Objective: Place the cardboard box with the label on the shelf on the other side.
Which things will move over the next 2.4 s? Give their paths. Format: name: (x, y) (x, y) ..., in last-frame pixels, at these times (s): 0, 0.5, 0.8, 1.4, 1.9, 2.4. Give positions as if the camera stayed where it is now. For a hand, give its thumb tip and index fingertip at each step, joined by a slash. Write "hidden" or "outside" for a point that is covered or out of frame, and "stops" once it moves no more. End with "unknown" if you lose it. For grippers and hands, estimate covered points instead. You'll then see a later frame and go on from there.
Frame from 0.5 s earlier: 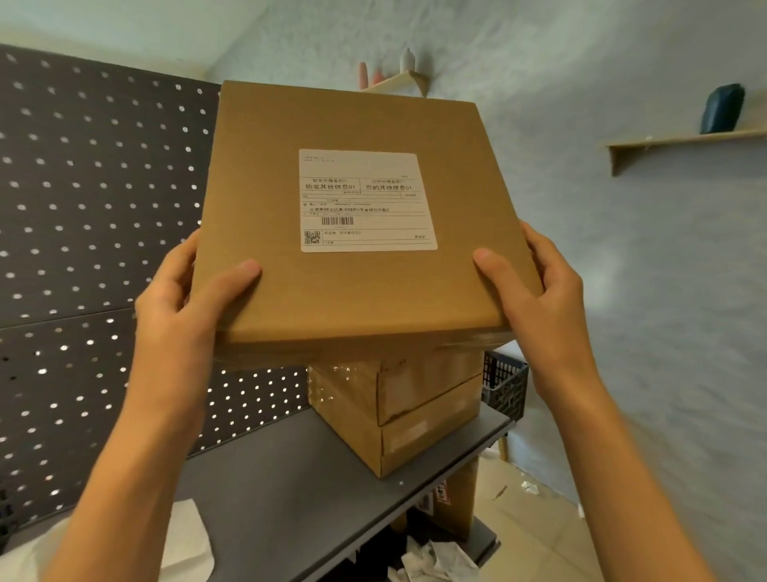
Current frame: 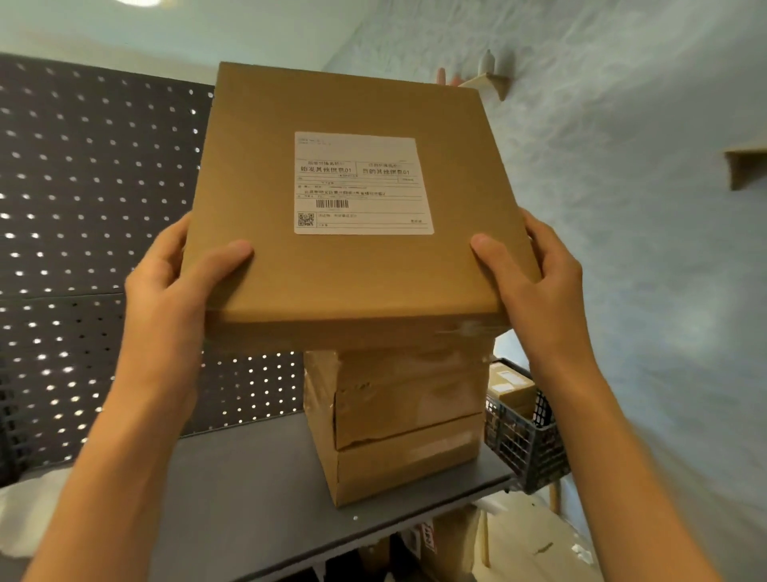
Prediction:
brown cardboard box with white shipping label: (357, 210) (411, 183) (416, 173) (426, 187) (409, 206) (418, 211)
left hand: (246, 238)/(243, 208) (327, 194)/(335, 178) (346, 166)/(353, 155) (363, 146)/(361, 158) (292, 147)/(267, 150) (361, 147)/(352, 186)
right hand: (477, 229)/(505, 198) (505, 188)/(515, 169) (492, 162)/(492, 157) (487, 161)/(483, 166) (486, 163)/(477, 174) (483, 163)/(473, 182)

